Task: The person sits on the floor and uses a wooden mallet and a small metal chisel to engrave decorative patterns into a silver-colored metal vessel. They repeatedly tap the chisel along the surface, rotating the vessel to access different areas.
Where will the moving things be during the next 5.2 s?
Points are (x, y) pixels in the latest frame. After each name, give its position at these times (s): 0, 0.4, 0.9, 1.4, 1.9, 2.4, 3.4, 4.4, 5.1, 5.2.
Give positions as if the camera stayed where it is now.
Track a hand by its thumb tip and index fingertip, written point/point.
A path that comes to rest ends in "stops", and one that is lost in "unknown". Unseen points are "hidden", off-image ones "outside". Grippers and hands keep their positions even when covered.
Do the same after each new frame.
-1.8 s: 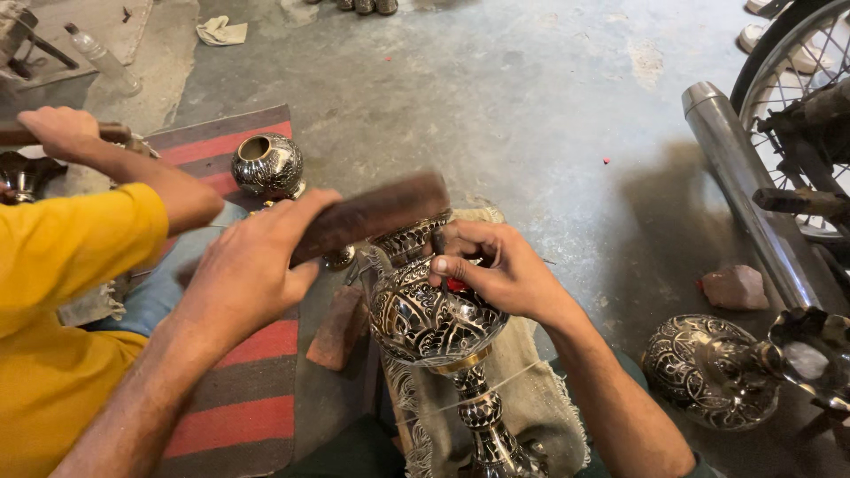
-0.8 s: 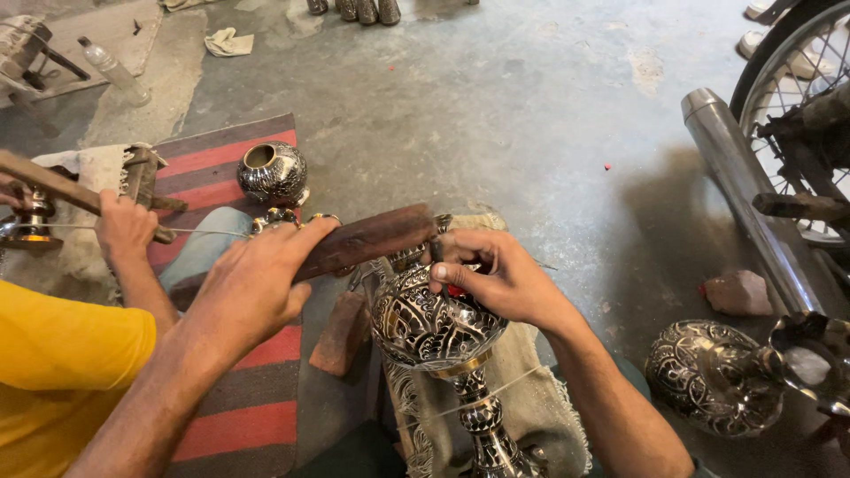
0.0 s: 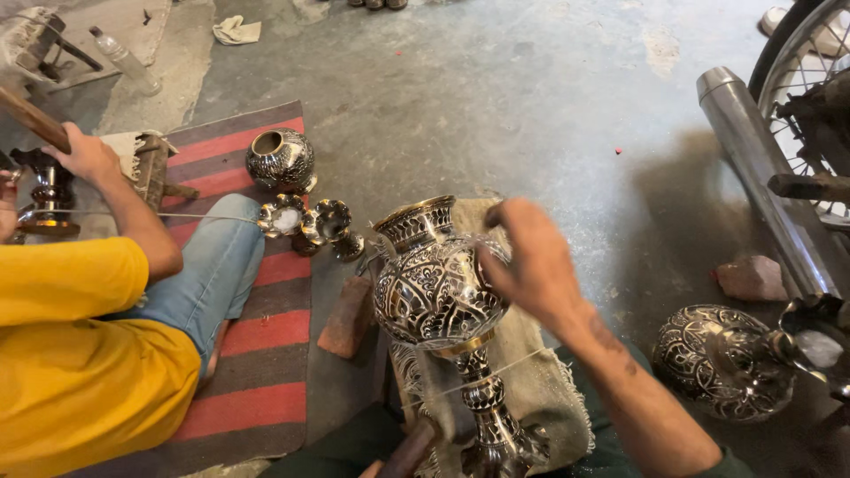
wooden mallet: (405, 454) (413, 453) (413, 453) (413, 453) (403, 458) (339, 398) (269, 296) (258, 249) (280, 248) (281, 257)
small metal chisel: (493, 218) (556, 338) (565, 416) (536, 394) (514, 308) (368, 259) (353, 267) (381, 248) stops
left hand: (377, 436)/(373, 396) (368, 333)/(352, 301) (411, 227)/(405, 215) (380, 239)/(384, 230) (378, 447)/(379, 425) (360, 440)/(341, 395) (270, 338)/(254, 255) (266, 305)/(244, 230) (276, 299)/(267, 226) (279, 297)/(268, 228)
right hand: (474, 238)/(489, 220) (538, 331)/(545, 353) (567, 392)/(561, 426) (517, 390)/(534, 403) (515, 313)/(505, 303) (360, 286)/(368, 274) (350, 293)/(355, 275) (371, 273)/(373, 247) (377, 266)/(370, 239) (379, 265)/(375, 241)

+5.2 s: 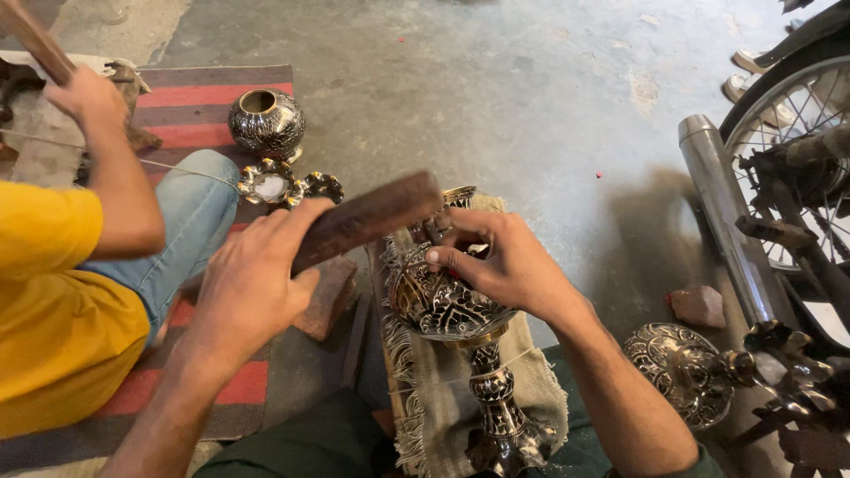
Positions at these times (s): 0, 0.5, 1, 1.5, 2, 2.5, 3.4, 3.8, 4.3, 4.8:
wooden mallet: (332, 234) (330, 205) (345, 236) (336, 246) (365, 272) (370, 259) (360, 258) (367, 228) (388, 220) (393, 238)
small metal chisel: (440, 235) (443, 234) (443, 236) (446, 238) (463, 249) (466, 251) (472, 241) (470, 243) (472, 239) (478, 240)
left hand: (318, 274)/(320, 201) (323, 270)/(318, 199) (327, 267)/(323, 195) (319, 276)/(331, 205) (352, 322)/(340, 249) (350, 316)/(339, 226) (333, 308)/(323, 224) (344, 288)/(325, 193) (355, 285)/(355, 201) (352, 271)/(355, 186)
right hand: (434, 256)/(427, 231) (435, 253)/(433, 233) (437, 252)/(434, 242) (442, 254)/(442, 251) (462, 269)/(455, 249) (464, 271)/(454, 240) (469, 263)/(463, 238) (470, 266)/(463, 243) (471, 259)/(468, 251) (471, 254)/(468, 248)

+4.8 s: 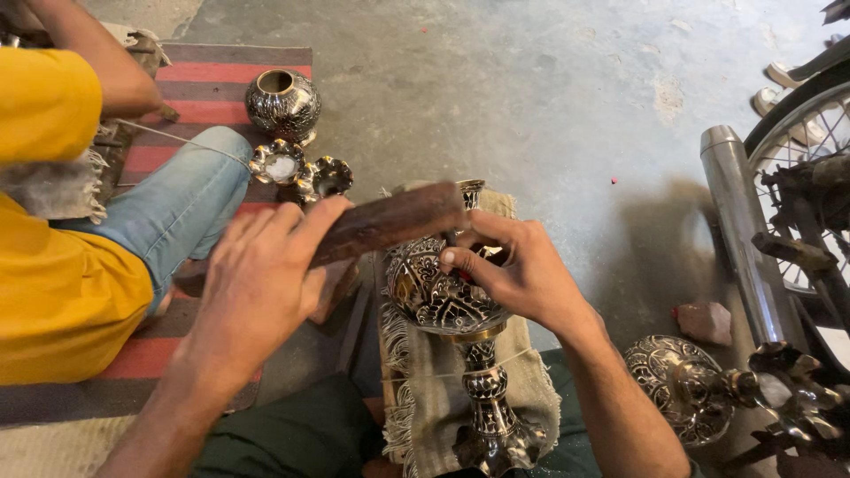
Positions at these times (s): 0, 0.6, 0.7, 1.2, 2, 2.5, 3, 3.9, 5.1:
wooden mallet: (348, 235) (346, 204) (346, 229) (343, 214) (349, 299) (381, 275) (362, 285) (388, 276) (397, 261)
small metal chisel: (452, 242) (453, 238) (454, 238) (457, 239) (475, 252) (490, 259) (478, 268) (496, 255) (504, 252)
left hand: (326, 262)/(331, 181) (335, 266)/(344, 188) (330, 265)/(341, 189) (332, 258)/(329, 175) (350, 349)/(328, 279) (373, 336)/(355, 244) (361, 340)/(357, 258) (372, 310)/(373, 222) (378, 289)/(372, 215)
right hand: (443, 254)/(442, 249) (446, 254)/(448, 255) (448, 255)/(449, 254) (452, 258)/(451, 260) (476, 268)/(461, 246) (487, 278)/(477, 248) (490, 290)/(469, 273) (493, 274)/(485, 256) (497, 265)/(487, 254)

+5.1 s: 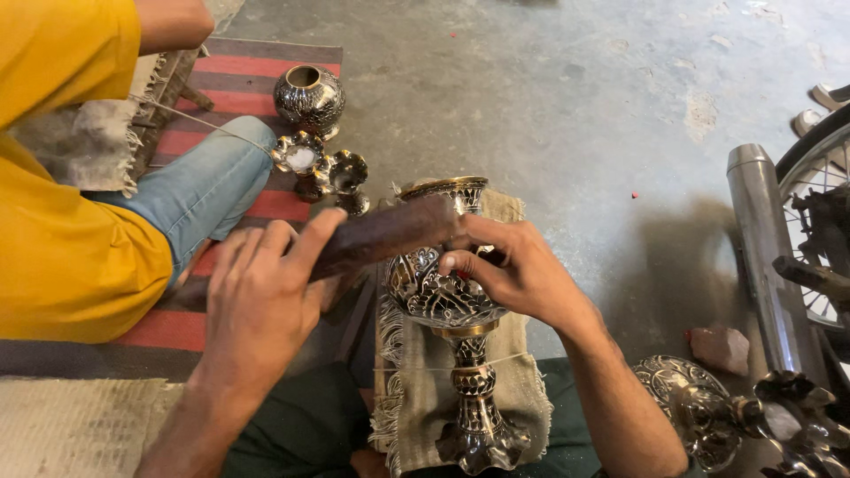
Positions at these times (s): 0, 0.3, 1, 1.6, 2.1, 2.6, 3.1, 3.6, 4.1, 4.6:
wooden mallet: (348, 246) (349, 236) (331, 252) (365, 295) (367, 303) (380, 297) (376, 265) (387, 281) (386, 269) (382, 259)
small metal chisel: (452, 247) (450, 246) (457, 247) (475, 268) (458, 282) (484, 263) stops
left hand: (331, 270)/(324, 201) (330, 275)/(327, 199) (318, 288)/(317, 215) (362, 349)/(338, 271) (352, 340)/(340, 268) (358, 345)/(354, 263) (363, 325)/(358, 239) (360, 310)/(373, 234) (363, 311)/(363, 234) (358, 309)/(379, 236)
right hand: (443, 258)/(437, 248) (446, 260)/(437, 241) (456, 265)/(447, 257) (476, 284)/(467, 273) (471, 302)/(451, 278) (481, 281)/(472, 250) (478, 286)/(471, 255) (478, 283)/(469, 262) (478, 282)/(469, 259) (481, 279)/(471, 267)

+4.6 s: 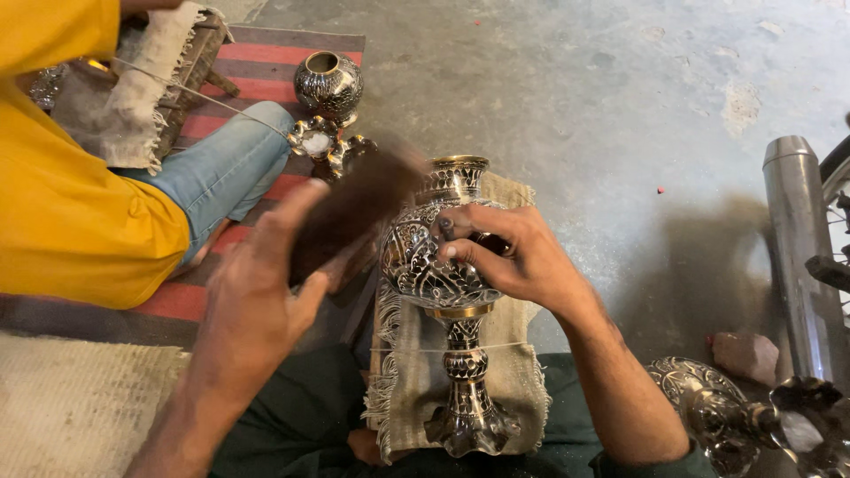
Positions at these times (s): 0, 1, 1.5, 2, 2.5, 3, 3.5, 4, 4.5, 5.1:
wooden mallet: (339, 219) (333, 252) (368, 246) (349, 242) (364, 241) (390, 234) (363, 247) (384, 238) (385, 229) (317, 248)
small metal chisel: (446, 232) (473, 245) (472, 257) (459, 263) (481, 248) (478, 251) (475, 252) (478, 250) (481, 250) (485, 253)
left hand: (317, 270)/(330, 193) (318, 305)/(309, 219) (344, 301)/(345, 211) (321, 293)/(344, 218) (326, 292)/(342, 199) (330, 270)/(376, 196) (335, 266)/(367, 194) (341, 270)/(363, 194) (333, 258)/(372, 193) (292, 270)/(331, 198)
right hand: (447, 248)/(438, 236) (466, 261)/(458, 236) (468, 267)/(464, 238) (462, 275)/(451, 262) (472, 260)/(472, 229) (472, 263)/(470, 250) (473, 259)/(469, 251) (474, 259)/(470, 242) (474, 260)/(469, 257) (481, 264)/(474, 248)

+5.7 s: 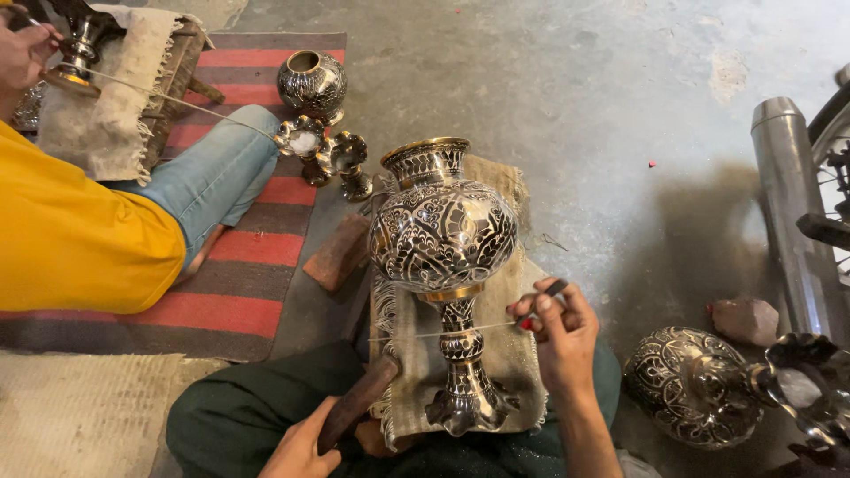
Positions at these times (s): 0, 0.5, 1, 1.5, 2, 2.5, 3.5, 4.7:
wooden mallet: (351, 408) (341, 434) outside outside outside (342, 400) (245, 303) (271, 274)
small metal chisel: (542, 303) (526, 374) (533, 377) (524, 417) (539, 358) (465, 250) (403, 249) (409, 243)
large engraved metal vase: (445, 263) (449, 279) (451, 277) (443, 280) (417, 295) (406, 278) stops
left hand: (336, 449)/(330, 394) (449, 296)/(386, 234) (411, 368)/(404, 378) (509, 445)/(495, 432) (463, 457)/(453, 438) (335, 409)/(331, 387) (261, 330)/(243, 249) (271, 306)/(260, 215)
right hand: (541, 299)/(537, 287) (523, 367)/(516, 360) (529, 371)/(522, 364) (527, 416)/(522, 399) (532, 368)/(536, 352) (458, 259)/(461, 231) (401, 263)/(397, 229) (405, 255)/(409, 233)

